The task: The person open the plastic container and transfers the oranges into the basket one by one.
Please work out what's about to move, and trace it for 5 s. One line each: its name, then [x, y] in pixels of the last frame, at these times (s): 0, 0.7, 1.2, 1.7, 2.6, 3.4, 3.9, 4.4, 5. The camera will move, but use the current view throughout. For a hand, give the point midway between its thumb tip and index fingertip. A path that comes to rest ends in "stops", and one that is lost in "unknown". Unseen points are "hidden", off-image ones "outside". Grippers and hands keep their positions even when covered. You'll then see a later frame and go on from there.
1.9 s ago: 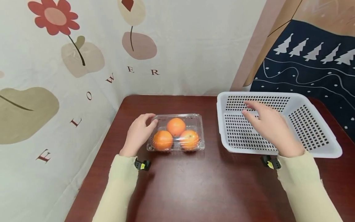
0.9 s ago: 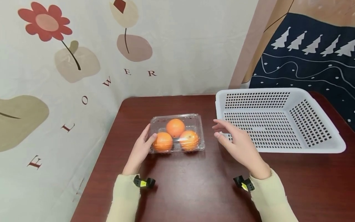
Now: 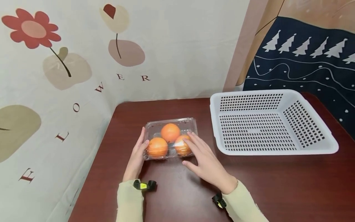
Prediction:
left hand: [141, 134] [141, 135] [140, 136] [138, 137] [143, 144] stops
right hand: [179, 150] [181, 145] [185, 141] [186, 143] [188, 141] [188, 140] stops

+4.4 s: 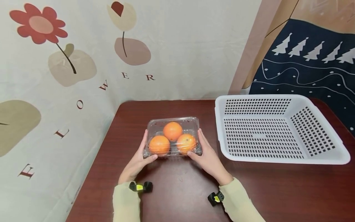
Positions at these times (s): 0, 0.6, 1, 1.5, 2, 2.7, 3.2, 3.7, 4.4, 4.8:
left hand: [146, 144] [146, 143] [145, 143] [146, 143] [146, 143] [145, 142] [145, 141] [144, 141] [142, 138] [140, 135]
right hand: [188, 141] [188, 141] [188, 141] [187, 141] [187, 142] [190, 141] [192, 140] [190, 139] [192, 138] [193, 135]

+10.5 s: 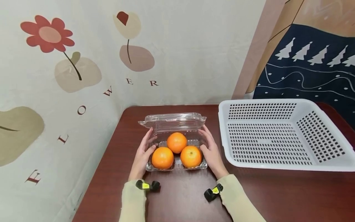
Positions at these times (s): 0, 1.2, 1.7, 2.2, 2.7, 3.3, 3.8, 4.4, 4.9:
clear plastic clamshell container: [176, 143] [175, 140] [175, 139] [175, 137] stops

